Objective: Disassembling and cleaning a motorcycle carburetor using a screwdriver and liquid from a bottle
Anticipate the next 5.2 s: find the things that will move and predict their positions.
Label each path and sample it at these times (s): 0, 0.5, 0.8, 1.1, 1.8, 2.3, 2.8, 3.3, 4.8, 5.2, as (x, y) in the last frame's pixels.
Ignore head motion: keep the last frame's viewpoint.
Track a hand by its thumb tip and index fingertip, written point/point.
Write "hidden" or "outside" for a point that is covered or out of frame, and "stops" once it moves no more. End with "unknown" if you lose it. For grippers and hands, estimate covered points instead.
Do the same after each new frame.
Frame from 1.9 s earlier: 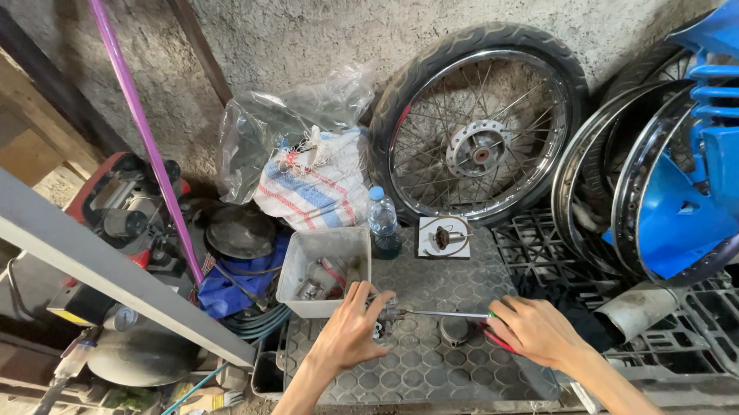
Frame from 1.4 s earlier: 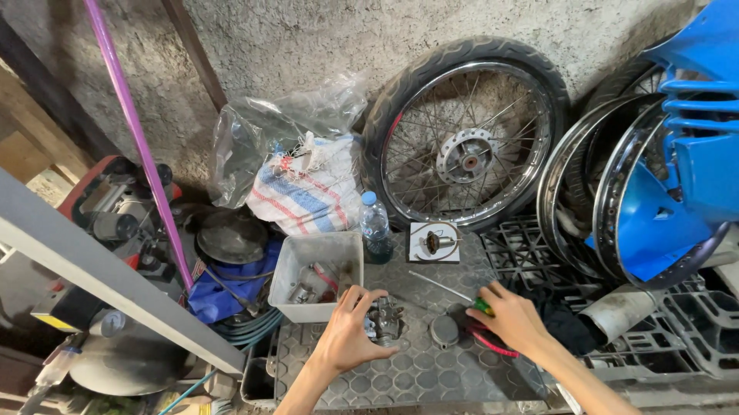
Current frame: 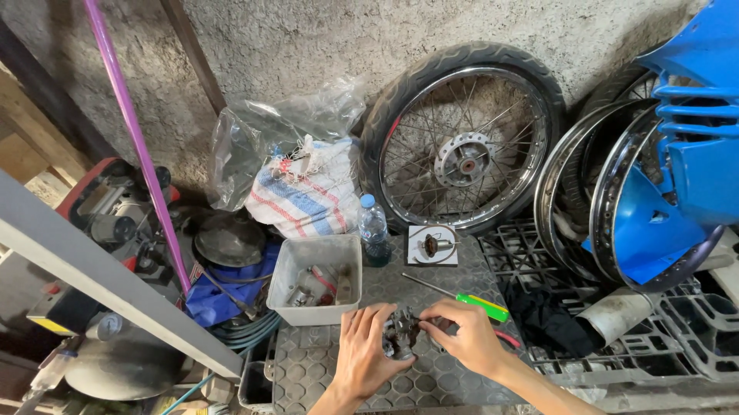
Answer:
left hand: (410, 356)/(394, 306) (411, 359)/(397, 308) (407, 359)/(396, 310) (409, 362)/(394, 308) (407, 360)/(394, 310) (409, 361)/(393, 308) (417, 367)/(387, 314) (424, 374)/(393, 325) (419, 369)/(388, 319) (413, 369)/(381, 321)
right hand: (424, 329)/(423, 319) (430, 333)/(423, 325) (422, 329)/(424, 327) (429, 334)/(422, 328) (423, 337)/(419, 322) (430, 332)/(425, 329) (436, 327)/(434, 318) (442, 329)/(442, 313) (440, 338)/(440, 322) (438, 328)/(440, 321)

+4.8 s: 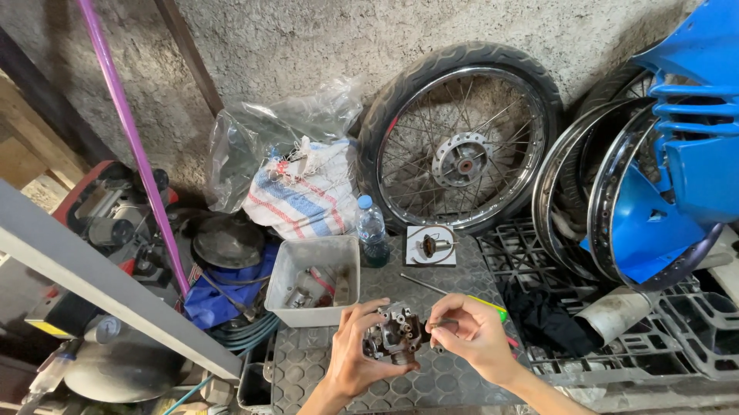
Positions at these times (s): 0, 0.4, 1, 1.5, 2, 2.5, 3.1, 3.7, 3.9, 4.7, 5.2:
metal carburetor body: (394, 334) (388, 332) (293, 278) (288, 275) (374, 308) (393, 331) (386, 327) (398, 330) (395, 329) (402, 349) (402, 349)
small metal carburetor jet screw: (435, 325) (432, 315) (353, 279) hidden hidden hidden hidden hidden hidden hidden hidden
left hand: (416, 367)/(384, 318) (410, 367)/(377, 320) (319, 301)/(280, 252) (316, 300)/(274, 249) (390, 341)/(362, 280) (395, 361)/(394, 309) (401, 366)/(375, 300) (409, 375)/(385, 307) (411, 372)/(386, 300) (388, 328)/(395, 318) (395, 339)/(390, 312)
right hand: (436, 335)/(435, 320) (434, 326)/(436, 319) (350, 281)/(350, 280) (337, 274)/(333, 273) (407, 306)/(405, 292) (414, 334)/(418, 333) (405, 356)/(415, 311) (422, 357)/(425, 323) (422, 357)/(428, 320) (432, 350)/(420, 315) (424, 355)/(416, 323)

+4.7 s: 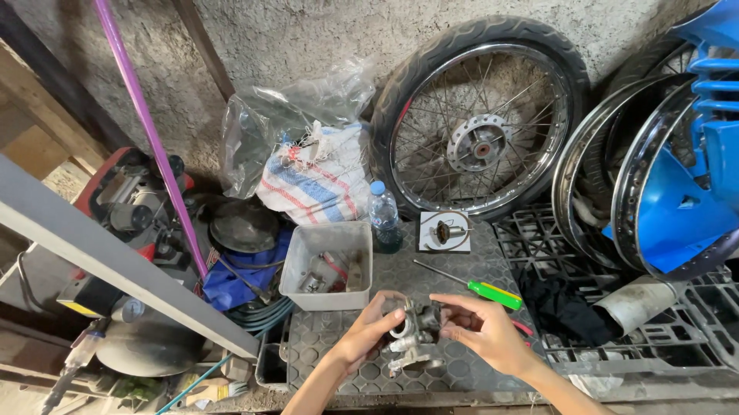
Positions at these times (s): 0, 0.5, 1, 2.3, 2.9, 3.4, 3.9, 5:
metal carburetor body: (413, 332) (413, 332) (432, 325) (425, 336) (424, 333) (425, 316) (418, 318) (431, 295)
left hand: (400, 311)/(407, 301) (406, 322)/(402, 295) (433, 364)/(427, 293) (401, 370)/(423, 302) (401, 362)/(420, 296) (401, 315)/(412, 292) (414, 322)/(412, 297) (410, 329)/(402, 288)
right hand: (444, 335)/(432, 299) (436, 340)/(428, 307) (455, 306)/(450, 292) (455, 334)/(451, 313) (454, 323)/(451, 303) (450, 306)/(444, 288) (421, 341)/(419, 298) (450, 335)/(454, 323)

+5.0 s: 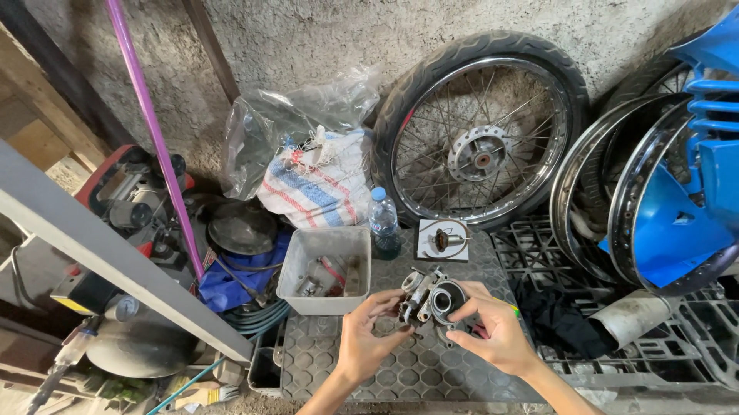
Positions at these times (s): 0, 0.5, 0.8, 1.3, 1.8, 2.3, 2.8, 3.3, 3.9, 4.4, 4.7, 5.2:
metal carburetor body: (432, 301) (441, 311) (441, 312) (440, 313) (441, 309) (410, 280) (410, 286) (405, 293) (409, 289) (402, 289) (401, 286) (403, 291)
left hand: (411, 334)/(404, 293) (425, 342)/(417, 308) (424, 342)/(421, 320) (422, 340)/(418, 309) (376, 307)/(373, 287) (335, 309)/(341, 298) (336, 308)/(346, 282) (305, 291)/(299, 272) (304, 281)/(290, 266) (304, 286)/(283, 267) (300, 289)/(279, 268) (309, 299)/(289, 287)
right hand: (450, 341)/(455, 329) (470, 305)/(472, 298) (473, 295)/(473, 301) (472, 297)/(473, 301) (452, 306)/(454, 298) (409, 277)/(420, 270) (413, 278)/(422, 270) (420, 297)/(408, 269) (426, 297)/(411, 268) (422, 294)/(406, 269) (418, 290)/(404, 266) (416, 293)/(405, 271)

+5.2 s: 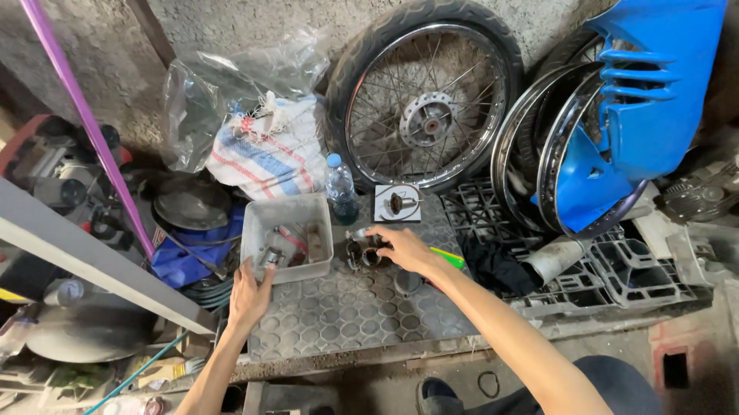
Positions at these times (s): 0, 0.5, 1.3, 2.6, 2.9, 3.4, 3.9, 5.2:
metal carburetor body: (365, 251) (365, 252) (380, 237) (350, 235) (321, 241) (311, 240) (315, 238) (339, 249)
white plastic tub with parts: (288, 237) (288, 238) (297, 241) (354, 263) stops
clear plastic bottle with blue cap: (341, 190) (341, 190) (341, 190) (341, 190) (341, 190) (338, 187) (336, 185) (431, 216)
left hand: (273, 267)/(251, 258) (277, 263)/(264, 264) (273, 283)/(276, 279) (335, 265)/(314, 220) (325, 256)/(316, 221) (314, 250)/(304, 228) (319, 249)/(303, 225) (347, 270)/(329, 232)
right hand: (377, 252)/(366, 233) (377, 253)/(368, 236) (387, 251)/(393, 233) (361, 245)/(366, 221) (339, 248)/(339, 229) (340, 202)/(355, 176) (330, 200)/(339, 179) (429, 231)/(406, 197)

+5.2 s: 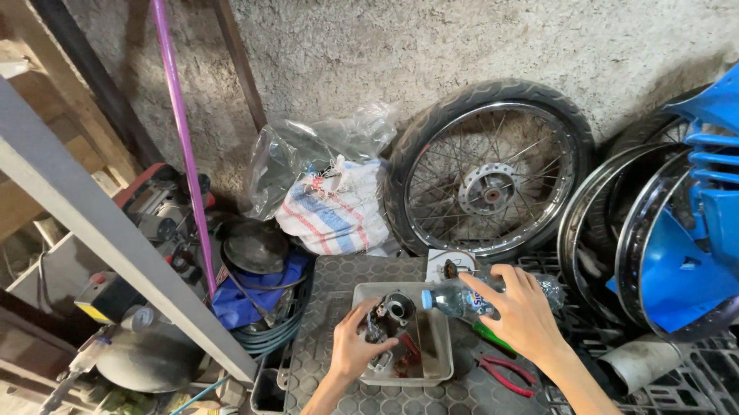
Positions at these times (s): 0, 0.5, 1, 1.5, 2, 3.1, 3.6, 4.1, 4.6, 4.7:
metal carburetor body: (388, 319) (390, 326) (390, 326) (391, 325) (392, 326) (386, 311) (394, 316) (395, 313) (377, 301) (380, 297)
clear plastic bottle with blue cap: (491, 299) (485, 298) (483, 297) (490, 293) (492, 282) (496, 286) (504, 282) (508, 282) (503, 290) (502, 292)
left hand: (394, 344)/(379, 299) (398, 350)/(386, 305) (399, 347)/(384, 306) (399, 347)/(381, 302) (398, 345)/(384, 302) (391, 337)/(393, 308) (392, 344)/(406, 320) (391, 345)/(392, 312) (371, 293)/(358, 286) (366, 290)/(366, 297)
right hand: (487, 314)/(464, 275) (483, 318)/(453, 283) (482, 313)/(450, 281) (491, 305)/(456, 277) (490, 290)/(455, 268) (497, 292)/(459, 276) (503, 291)/(465, 268) (510, 297)/(473, 268) (497, 310)/(470, 273) (498, 315)/(469, 274)

